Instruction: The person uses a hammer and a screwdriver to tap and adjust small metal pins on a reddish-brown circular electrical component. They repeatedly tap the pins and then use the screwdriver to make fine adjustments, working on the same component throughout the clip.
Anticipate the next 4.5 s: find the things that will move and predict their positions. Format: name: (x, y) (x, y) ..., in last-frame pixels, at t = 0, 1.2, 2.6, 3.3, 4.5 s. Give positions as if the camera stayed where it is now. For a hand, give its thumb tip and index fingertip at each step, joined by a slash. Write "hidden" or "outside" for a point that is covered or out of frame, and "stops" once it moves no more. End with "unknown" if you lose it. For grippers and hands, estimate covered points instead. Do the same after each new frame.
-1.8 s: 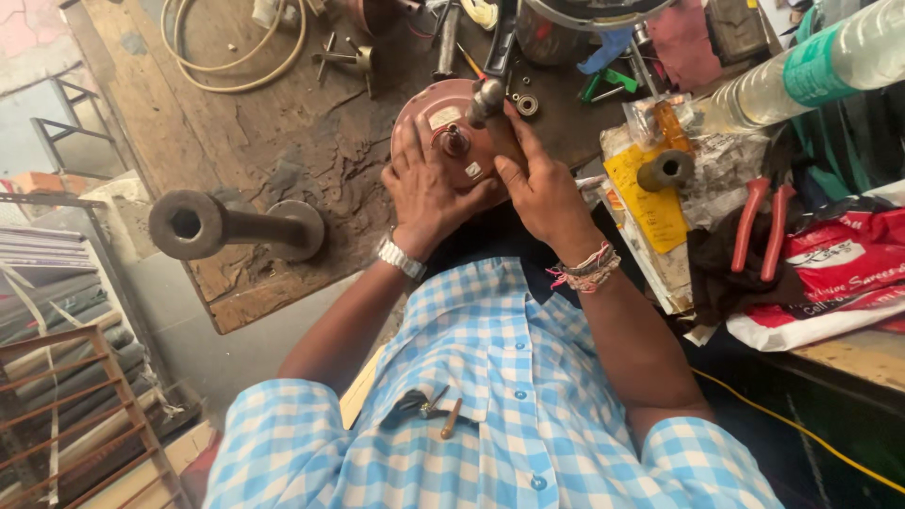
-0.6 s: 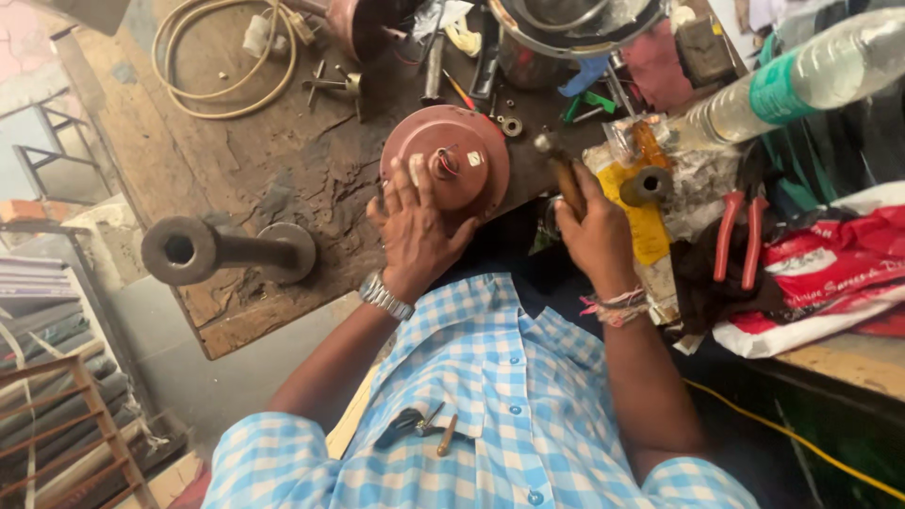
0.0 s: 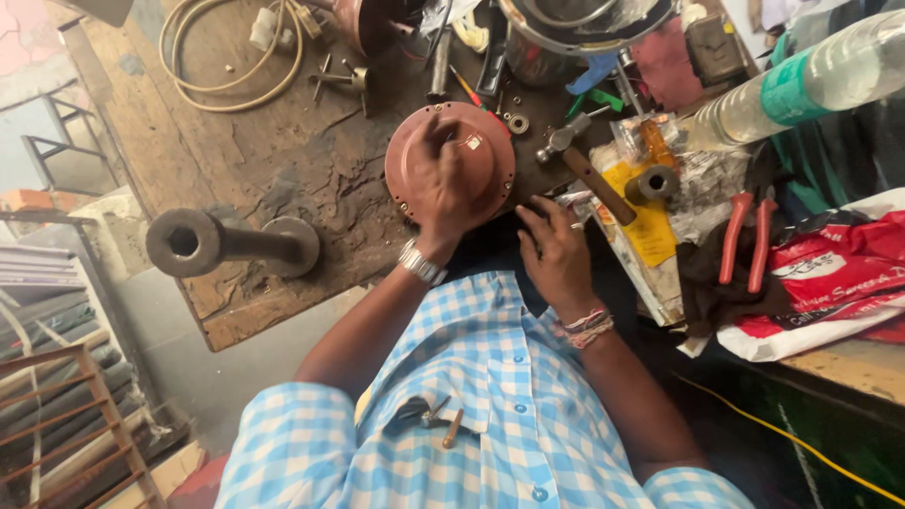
orange-handled screwdriver: hidden (583, 186) (586, 121) (556, 94) (541, 81)
left hand: (454, 144)/(442, 112) (467, 151)/(421, 112) (481, 144)/(468, 106) (481, 144)/(466, 105) (475, 142)/(460, 104)
right hand: (524, 232)/(521, 205) (592, 200)/(594, 177) (675, 97)/(634, 92) (594, 51)/(585, 40) (548, 27)/(526, 50)

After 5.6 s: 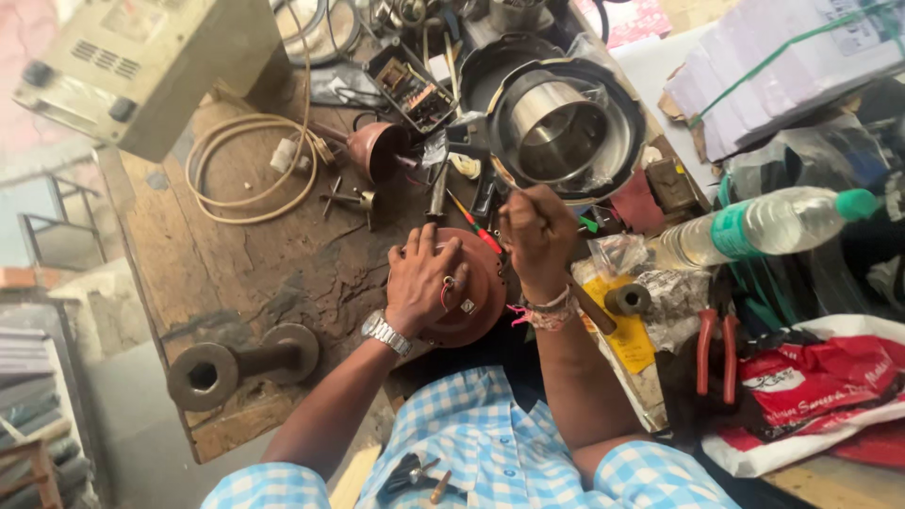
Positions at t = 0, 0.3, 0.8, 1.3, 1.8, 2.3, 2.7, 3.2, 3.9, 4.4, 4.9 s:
reddish-brown circular motor housing: (450, 287) (446, 276) (438, 275) (444, 273) (446, 274) (445, 281) (444, 282) (445, 284) (436, 273) stops
orange-handled screwdriver: (509, 246) (515, 253) (524, 265) (521, 254) (520, 246) (519, 250) (510, 258) (514, 262) (527, 260) (523, 260) (518, 260)
left hand: (462, 271)/(454, 240) (459, 261)/(419, 226) (450, 263)/(442, 227) (454, 260)/(440, 226) (455, 260)/(440, 226) (457, 266)/(440, 242) (460, 264)/(446, 235) (459, 266)/(443, 240) (452, 267)/(417, 216) (457, 259)/(441, 222) (456, 258)/(439, 223)
right hand: (515, 198)/(510, 216) (523, 210)/(519, 212) (562, 223)/(552, 233) (545, 208)/(535, 222) (535, 203)/(514, 217) (522, 223)/(510, 242) (524, 221)/(514, 241) (533, 205)/(524, 224) (562, 223)/(554, 231) (549, 219)/(540, 230) (525, 239)/(515, 249)

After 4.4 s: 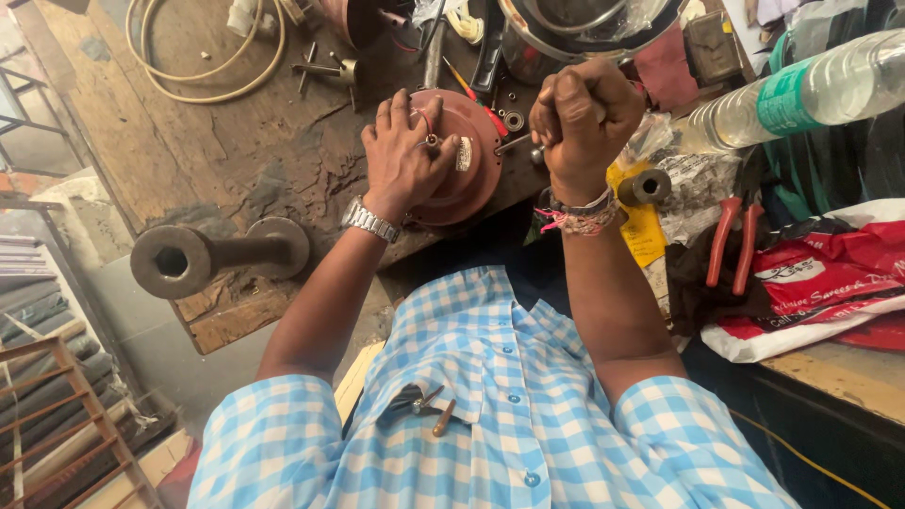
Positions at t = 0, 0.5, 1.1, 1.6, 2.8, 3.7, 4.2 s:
orange-handled screwdriver: (536, 136) (530, 133) (543, 104) (540, 122) (519, 114) (521, 117) hidden
right hand: (573, 78)/(559, 95) (542, 103)/(528, 120) (535, 82)/(549, 38) (510, 128)/(547, 57) (528, 97)/(505, 107) (525, 55)/(506, 60) (546, 117)/(524, 142)

